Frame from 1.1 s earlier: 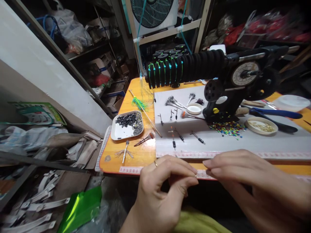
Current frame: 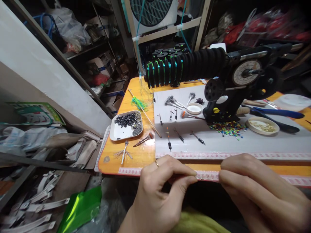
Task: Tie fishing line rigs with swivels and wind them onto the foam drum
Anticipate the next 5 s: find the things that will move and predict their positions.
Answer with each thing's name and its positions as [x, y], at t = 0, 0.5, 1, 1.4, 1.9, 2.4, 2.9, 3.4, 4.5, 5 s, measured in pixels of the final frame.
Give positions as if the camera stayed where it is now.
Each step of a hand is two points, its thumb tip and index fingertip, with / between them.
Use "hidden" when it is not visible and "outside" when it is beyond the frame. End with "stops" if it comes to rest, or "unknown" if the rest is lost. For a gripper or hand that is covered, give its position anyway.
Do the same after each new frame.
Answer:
fishing line rig with black and orange fittings: [170, 145] [167, 144] [170, 146] [171, 146] [171, 146] [172, 147] [173, 146] [164, 146] [179, 143] [174, 142]
tiny gold swivel: [201, 179] [190, 165] [198, 171] hidden hidden hidden hidden hidden [197, 182] [195, 181]
left hand: [189, 176]/[195, 182] [182, 170]/[191, 176] [194, 172]/[200, 174] [191, 174]/[194, 177] [194, 179]/[194, 185] [190, 178]/[199, 185] [201, 177]/[187, 177] [184, 176]/[183, 178] [196, 182]/[199, 185] [193, 178]/[196, 179]

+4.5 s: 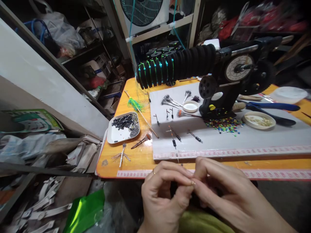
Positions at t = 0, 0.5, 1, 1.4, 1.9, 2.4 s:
fishing line rig with black and orange fittings: [174, 143] [170, 143] [167, 134] [159, 130] [161, 129] [167, 128]
left hand: [192, 183]/[194, 186] [188, 179]/[191, 181] [173, 164]/[177, 162] [157, 157]/[161, 158] [154, 157]/[157, 157] [153, 157]/[156, 157]
right hand: [190, 179]/[199, 195] [202, 184]/[194, 182] [191, 166]/[188, 165] [175, 160]/[172, 157] [175, 160]/[172, 157] [184, 161]/[178, 155]

